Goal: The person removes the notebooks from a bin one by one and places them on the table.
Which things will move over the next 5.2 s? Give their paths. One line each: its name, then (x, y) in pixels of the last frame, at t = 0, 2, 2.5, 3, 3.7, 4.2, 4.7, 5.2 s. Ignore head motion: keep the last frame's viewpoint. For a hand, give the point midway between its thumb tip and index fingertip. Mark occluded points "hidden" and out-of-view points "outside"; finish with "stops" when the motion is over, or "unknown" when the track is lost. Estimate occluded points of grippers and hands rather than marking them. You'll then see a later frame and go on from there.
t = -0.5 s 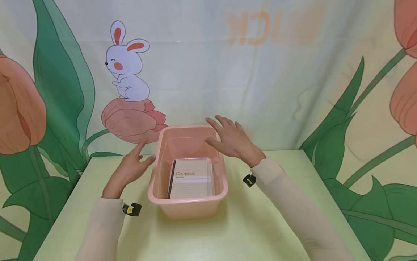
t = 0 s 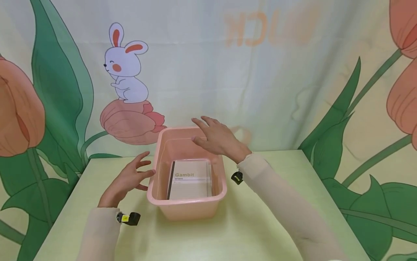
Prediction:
white Gambit notebook: (190, 180) hidden hidden (185, 182) (186, 162) (189, 140) (232, 137) (258, 162)

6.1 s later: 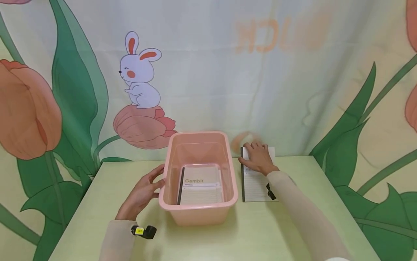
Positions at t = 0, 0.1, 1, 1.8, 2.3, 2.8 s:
right hand: (233, 150) (233, 150) (233, 145) (231, 137) (221, 135) (201, 132)

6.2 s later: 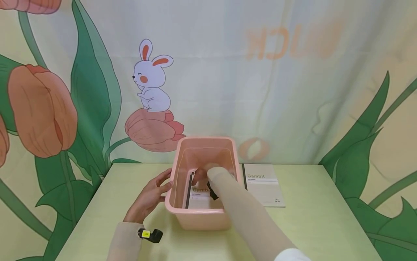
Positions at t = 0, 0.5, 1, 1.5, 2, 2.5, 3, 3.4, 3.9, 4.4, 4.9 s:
white Gambit notebook: hidden hidden hidden (206, 178) (206, 165) (220, 152) (270, 162) (300, 176) (310, 187) (303, 184) (300, 187)

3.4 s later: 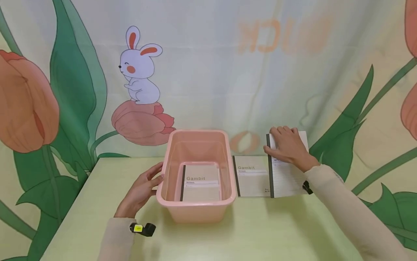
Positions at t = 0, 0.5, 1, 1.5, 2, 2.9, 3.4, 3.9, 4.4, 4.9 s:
white Gambit notebook: (289, 165) (298, 176) (291, 174) stops
right hand: (257, 141) (267, 151) (262, 151) (257, 149) (256, 145) (242, 140) (232, 132) (207, 130) (188, 135) (192, 157)

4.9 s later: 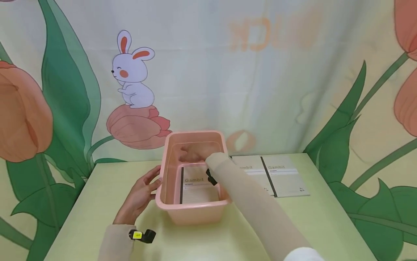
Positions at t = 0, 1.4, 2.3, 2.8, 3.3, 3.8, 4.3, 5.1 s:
white Gambit notebook: (199, 185) (195, 191) hidden hidden (198, 184) (200, 174) (197, 159) (229, 144)
right hand: (190, 158) (180, 169) unknown

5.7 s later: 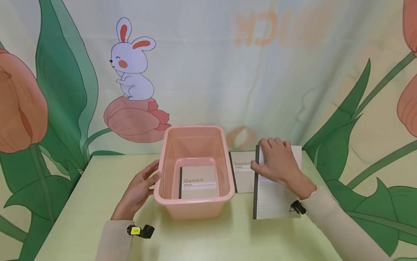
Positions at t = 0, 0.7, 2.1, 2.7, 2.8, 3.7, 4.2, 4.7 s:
white Gambit notebook: (278, 183) (264, 214) (265, 218) (265, 226) stops
right hand: (246, 152) (232, 181) (230, 182) (234, 162) (234, 159) (203, 139) (187, 142) (182, 150)

